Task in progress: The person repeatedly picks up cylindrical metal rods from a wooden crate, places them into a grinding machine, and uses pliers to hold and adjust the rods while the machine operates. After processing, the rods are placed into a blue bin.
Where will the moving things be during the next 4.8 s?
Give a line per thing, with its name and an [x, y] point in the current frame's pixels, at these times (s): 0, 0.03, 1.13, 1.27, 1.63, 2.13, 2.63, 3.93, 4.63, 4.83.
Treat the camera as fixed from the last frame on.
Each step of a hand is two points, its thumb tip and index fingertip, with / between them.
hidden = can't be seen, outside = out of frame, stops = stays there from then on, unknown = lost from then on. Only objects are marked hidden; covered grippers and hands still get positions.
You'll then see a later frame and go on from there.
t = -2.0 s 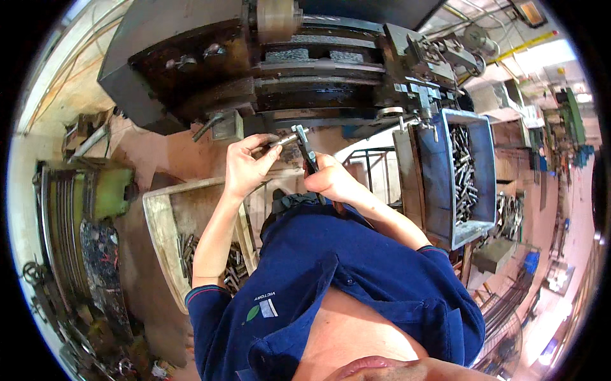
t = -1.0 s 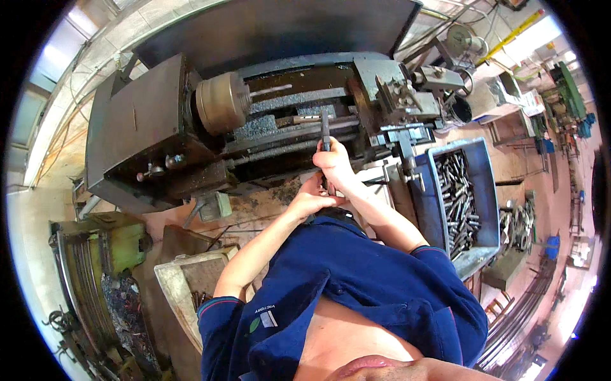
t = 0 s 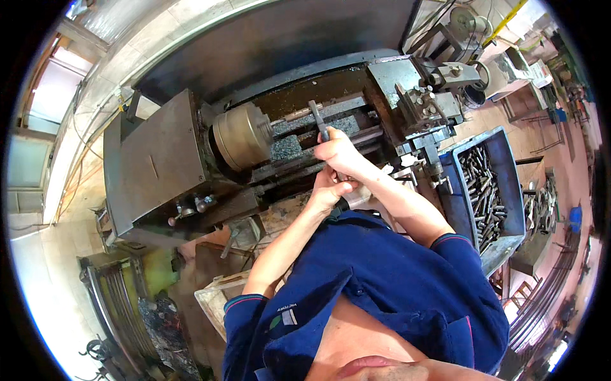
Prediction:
pliers with red and black handles: [324, 132] [322, 133] [311, 135] [308, 136] [316, 133] [307, 137] [319, 131] [304, 135] [305, 134] [312, 135]
cylindrical metal rod: [301, 113] [299, 114] [290, 117] [288, 117] [296, 114] [286, 118] [299, 113] [283, 117] [287, 115] [290, 116]
left hand: [349, 187]/[343, 165] [350, 188]/[344, 166] [341, 191]/[337, 174] [340, 190]/[335, 175] [344, 188]/[339, 176] [341, 188]/[337, 175] [345, 188]/[341, 173] [339, 187]/[335, 175] [336, 187]/[333, 176] [341, 186]/[339, 174]

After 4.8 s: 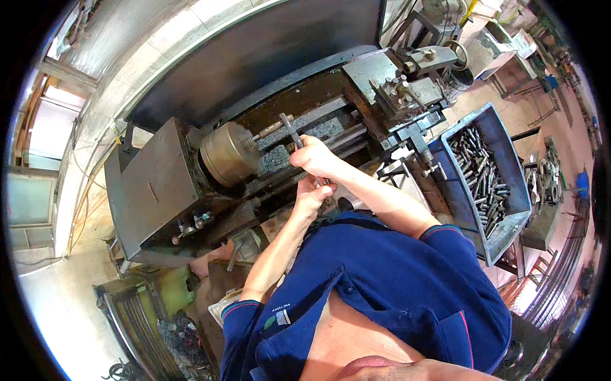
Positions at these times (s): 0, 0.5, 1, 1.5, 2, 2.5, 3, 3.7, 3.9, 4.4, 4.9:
pliers with red and black handles: [297, 142] [347, 144] [406, 188] [479, 179] [388, 202] [346, 231] [335, 248] [300, 273] [314, 266] [328, 256] [331, 259]
cylindrical metal rod: [274, 127] [336, 117] [423, 172] hidden hidden hidden hidden hidden hidden hidden hidden
cylindrical metal rod: hidden hidden hidden hidden hidden hidden hidden [260, 287] [284, 272] [303, 259] [308, 254]
left hand: [331, 186]/[330, 175] [356, 204]/[347, 178] [376, 235]/[377, 196] [348, 216]/[344, 202] [333, 273]/[319, 267] [277, 329]/[274, 331] [263, 320]/[261, 326] [265, 299]/[252, 293] [284, 286]/[271, 276] [297, 272]/[287, 254] [300, 265]/[295, 249]
right hand: [295, 156]/[300, 154] [338, 165]/[337, 152] [388, 193]/[387, 187] [483, 179]/[476, 168] [405, 194]/[375, 188] [353, 226]/[333, 224] [337, 244]/[325, 241] [319, 283]/[309, 278] [329, 282]/[322, 275] [337, 275]/[332, 263] [337, 279]/[335, 266]

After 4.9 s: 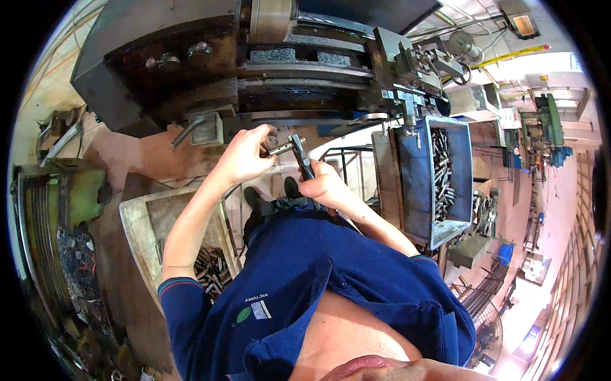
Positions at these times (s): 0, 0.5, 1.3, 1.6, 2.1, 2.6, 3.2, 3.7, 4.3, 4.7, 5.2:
pliers with red and black handles: [305, 165] [316, 155] [348, 61] [348, 56] [329, 47] [315, 47] [317, 47] [324, 49] [330, 46] [324, 44] [342, 51]
cylindrical metal rod: [284, 148] [299, 134] [342, 40] [339, 37] [320, 28] [306, 28] [307, 28] [316, 28] [322, 26] [315, 25] [336, 32]
left hand: [272, 154]/[274, 135] [287, 140]/[286, 122] [355, 108]/[346, 94] [363, 100]/[352, 90] [343, 95]/[335, 87] [333, 93]/[327, 85] [333, 94]/[327, 87] [339, 95]/[333, 89] [338, 90]/[332, 91] [336, 90]/[331, 89] [347, 97]/[342, 90]
right hand: [305, 188]/[302, 176] [312, 175]/[308, 169] [339, 72]/[338, 64] [338, 68]/[337, 60] [320, 59]/[323, 54] [308, 61]/[312, 59] [309, 60]/[312, 59] [316, 61]/[319, 60] [318, 56]/[319, 57] [314, 56]/[316, 56] [331, 61]/[334, 60]

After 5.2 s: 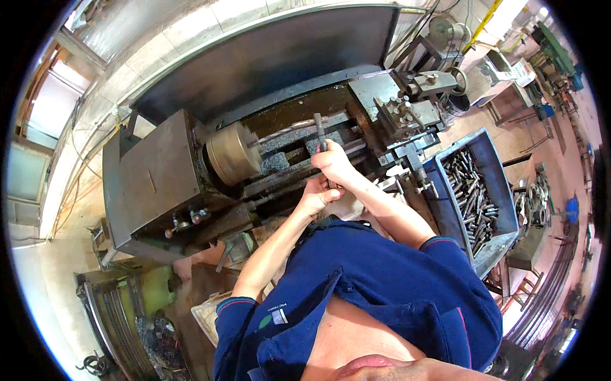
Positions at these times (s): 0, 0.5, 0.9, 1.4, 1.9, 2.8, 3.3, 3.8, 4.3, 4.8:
pliers with red and black handles: [322, 142] [382, 178] [409, 212] [471, 190] [415, 227] [353, 260] [340, 260] [312, 284] [328, 275] [336, 264]
cylindrical metal rod: [307, 123] [397, 166] [428, 198] hidden hidden hidden hidden hidden hidden hidden
cylindrical metal rod: hidden hidden hidden hidden hidden hidden [243, 324] [286, 283] [306, 270] [315, 258]
left hand: [341, 194]/[338, 181] [361, 216]/[350, 177] [379, 247]/[378, 211] [381, 244]/[372, 225] [290, 295]/[278, 289] [247, 328]/[246, 326] [246, 323]/[247, 324] [287, 291]/[287, 289] [304, 277]/[304, 276] [313, 260]/[313, 262]
right hand: [316, 159]/[319, 153] [372, 187]/[370, 170] [398, 222]/[397, 207] [475, 192]/[460, 180] [428, 227]/[404, 214] [358, 255]/[342, 252] [341, 263]/[332, 259] [325, 303]/[320, 292] [331, 296]/[333, 285] [338, 285]/[338, 275]

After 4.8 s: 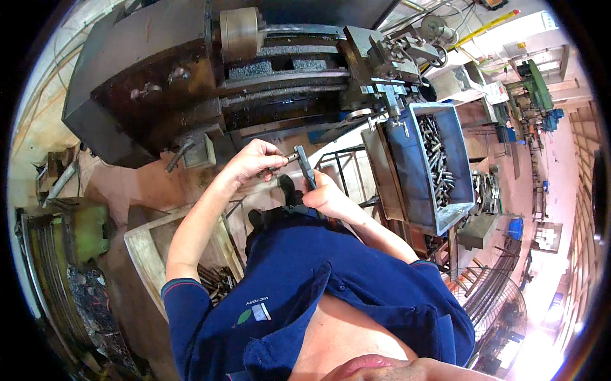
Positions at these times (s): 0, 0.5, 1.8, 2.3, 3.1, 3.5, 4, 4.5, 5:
pliers with red and black handles: [307, 172] [330, 79] [300, 57] [292, 59] [303, 56] [306, 56] [304, 52] [294, 54] [295, 53]
cylindrical metal rod: [286, 160] [315, 57] [284, 40] [278, 41] [286, 39] [288, 39] [285, 36] [276, 37] [276, 36]
left hand: [286, 159]/[283, 165] [323, 133]/[315, 122] [317, 106]/[312, 97] [314, 110]/[309, 98] [321, 104]/[315, 97] [322, 107]/[317, 95] [323, 97]/[317, 95] stops
right hand: [307, 198]/[307, 188] [320, 92]/[321, 87] [291, 68]/[296, 68] [286, 68]/[290, 69] [293, 67]/[297, 68] [295, 67]/[298, 67] [295, 64]/[298, 66] [289, 67]/[291, 67] [288, 66]/[290, 68]

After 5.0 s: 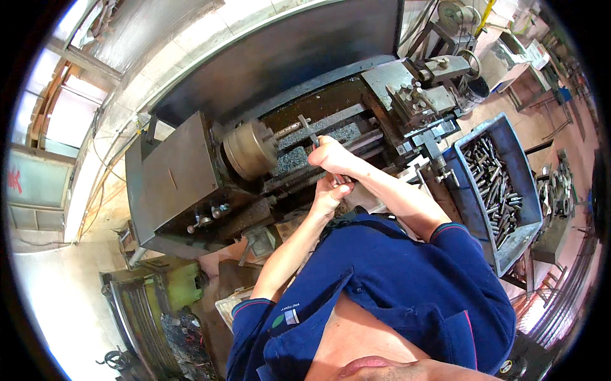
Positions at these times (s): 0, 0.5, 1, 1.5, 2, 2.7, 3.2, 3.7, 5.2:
pliers with red and black handles: [315, 141] [363, 137] [417, 167] [437, 198] [487, 193] [393, 224] [348, 250] [348, 265] [332, 280]
cylindrical metal rod: [290, 129] [345, 110] [434, 154] [454, 182] hidden hidden hidden hidden hidden
left hand: [351, 185]/[347, 178] [377, 195]/[368, 177] [393, 208]/[384, 166] [406, 238]/[406, 199] [404, 211]/[405, 207] [272, 276]/[270, 266] [274, 337]/[266, 336] [279, 326]/[278, 323] [299, 284]/[301, 279]
right hand: [313, 157]/[318, 155] [355, 152]/[355, 144] [407, 177]/[405, 154] [425, 204]/[425, 195] [490, 188]/[482, 180] [401, 223]/[381, 216] [355, 246]/[342, 244] [351, 264]/[342, 259] [345, 299]/[343, 289]

